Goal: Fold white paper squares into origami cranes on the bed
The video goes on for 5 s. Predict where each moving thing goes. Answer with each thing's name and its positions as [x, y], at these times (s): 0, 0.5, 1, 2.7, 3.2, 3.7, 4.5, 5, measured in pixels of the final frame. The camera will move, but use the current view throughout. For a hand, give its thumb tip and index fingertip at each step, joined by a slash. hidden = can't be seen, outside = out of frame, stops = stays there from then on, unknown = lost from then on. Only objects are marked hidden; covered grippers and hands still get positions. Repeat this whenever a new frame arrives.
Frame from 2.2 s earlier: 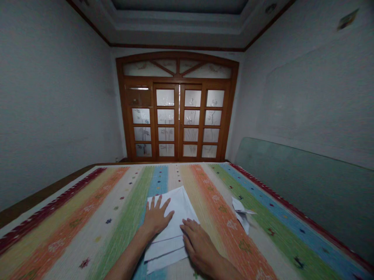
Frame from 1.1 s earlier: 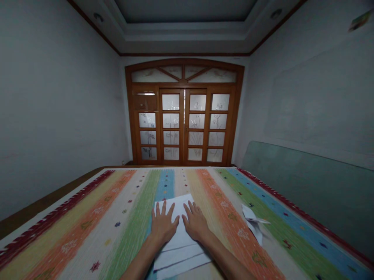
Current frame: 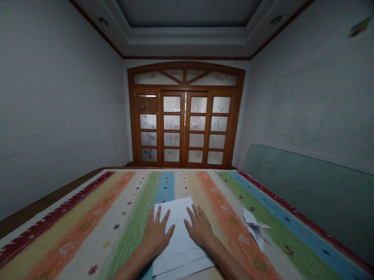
stack of white paper squares: [178, 234] [178, 234] [180, 238] [177, 213] [177, 218] [178, 215] [177, 232] [176, 235]
left hand: [172, 226]/[169, 211] [170, 222]/[167, 209] [166, 221]/[166, 208] [165, 207]/[161, 201] [167, 211]/[164, 206] [171, 209]/[166, 208] [161, 216]/[159, 209] [160, 221]/[162, 219]
right hand: [185, 221]/[188, 208] [186, 219]/[189, 208] [192, 217]/[189, 203] [191, 205]/[192, 196] [192, 206]/[193, 199] [190, 203]/[192, 201] [190, 218]/[191, 201] [191, 221]/[188, 222]

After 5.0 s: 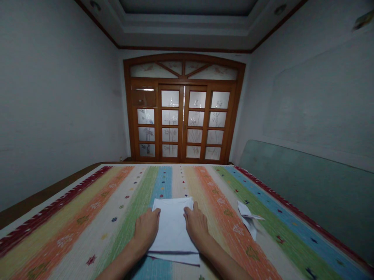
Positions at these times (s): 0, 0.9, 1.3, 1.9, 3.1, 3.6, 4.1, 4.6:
white origami crane: [248, 218] [248, 218] [248, 218] [248, 218] [247, 215] [209, 209] [193, 228] [184, 228]
left hand: [157, 214]/[159, 212] [172, 229]/[174, 212] [174, 230]/[175, 212] [174, 230]/[175, 212] [174, 230]/[175, 213] [174, 228]/[175, 214] [189, 246]/[191, 220] [186, 229]/[184, 222]
right hand: [188, 214]/[185, 214] [179, 219]/[179, 208] [178, 222]/[179, 207] [187, 235]/[184, 217] [246, 214]/[240, 215] [214, 211]/[208, 206] [193, 225]/[191, 224] [190, 232]/[191, 234]

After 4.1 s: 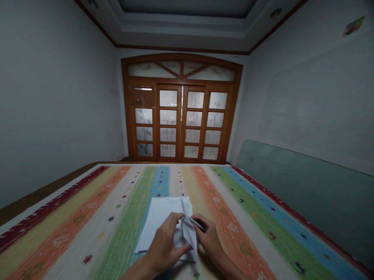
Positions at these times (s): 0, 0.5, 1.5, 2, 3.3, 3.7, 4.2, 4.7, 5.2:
white origami crane: [189, 226] [180, 227] [174, 226] [177, 235] [173, 248] [172, 251] [174, 247] [176, 248] [177, 249]
left hand: [185, 244]/[187, 218] [182, 227]/[180, 220] [166, 221]/[161, 215] [173, 241]/[174, 227] [170, 247]/[178, 232] [172, 247]/[178, 234] [177, 244]/[179, 236] [178, 243]/[179, 238] [178, 251]/[182, 238]
right hand: [189, 223]/[187, 222] [186, 230]/[187, 232] [187, 227]/[184, 227] [189, 224]/[194, 211] [190, 227]/[190, 229] [189, 226]/[194, 231] [190, 224]/[189, 223] [187, 227]/[187, 214] [188, 228]/[189, 216]

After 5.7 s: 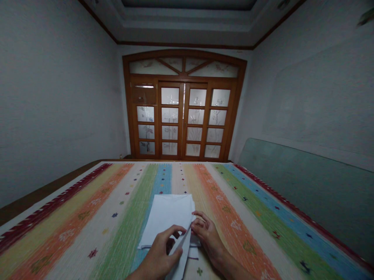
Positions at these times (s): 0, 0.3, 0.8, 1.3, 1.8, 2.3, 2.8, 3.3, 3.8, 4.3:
white origami crane: [182, 249] [182, 248] [182, 247] [182, 243] [180, 241] [180, 239] [179, 236] stops
left hand: [182, 251]/[186, 234] [183, 249]/[186, 234] [185, 250]/[185, 232] [185, 246]/[183, 229] [181, 233]/[176, 224] [185, 241]/[179, 228] [177, 229]/[175, 221] [180, 231]/[178, 235] [181, 232]/[171, 238] [181, 233]/[176, 229]
right hand: [190, 226]/[193, 214] [192, 224]/[194, 214] [192, 225]/[198, 208] [190, 226]/[192, 213] [182, 242]/[186, 221] [184, 240]/[184, 224] [186, 237]/[183, 222] [185, 239]/[180, 227] [186, 238]/[189, 234] [185, 238]/[189, 237]

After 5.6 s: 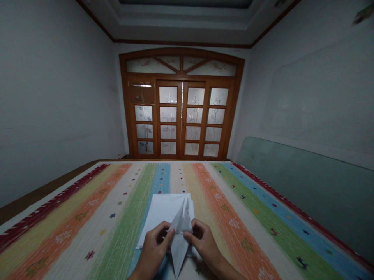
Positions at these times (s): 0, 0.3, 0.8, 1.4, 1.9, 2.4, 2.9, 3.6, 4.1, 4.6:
white origami crane: [181, 233] [181, 234] [181, 233] [181, 235] [184, 244] [180, 247] [177, 245] [180, 238] stops
left hand: [177, 229]/[178, 234] [176, 229]/[174, 225] [179, 235]/[177, 219] [177, 232]/[178, 223] [174, 228]/[176, 220] [179, 235]/[178, 219] [178, 236]/[172, 212] [176, 242]/[176, 243] [179, 239]/[176, 219] [179, 237]/[177, 234]
right hand: [183, 234]/[191, 236] [183, 232]/[190, 235] [185, 229]/[188, 231] [184, 232]/[184, 220] [187, 231]/[182, 229] [183, 233]/[178, 229] [178, 243]/[178, 233] [186, 234]/[184, 237] [186, 233]/[181, 229] [182, 241]/[184, 229]

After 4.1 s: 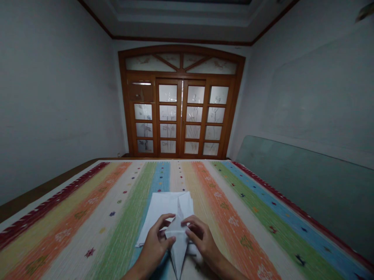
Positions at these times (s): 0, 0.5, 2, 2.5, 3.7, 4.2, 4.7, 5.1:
left hand: [179, 237]/[175, 218] [178, 235]/[176, 232] [177, 240]/[176, 235] [178, 241]/[171, 232] [174, 231]/[177, 230] [175, 227]/[173, 219] [173, 224]/[175, 218] [174, 229]/[176, 221]
right hand: [186, 231]/[181, 227] [181, 239]/[184, 227] [186, 239]/[186, 236] [185, 235]/[183, 232] [186, 232]/[183, 235] [185, 225]/[183, 231] [185, 224]/[188, 216] [185, 225]/[184, 217]

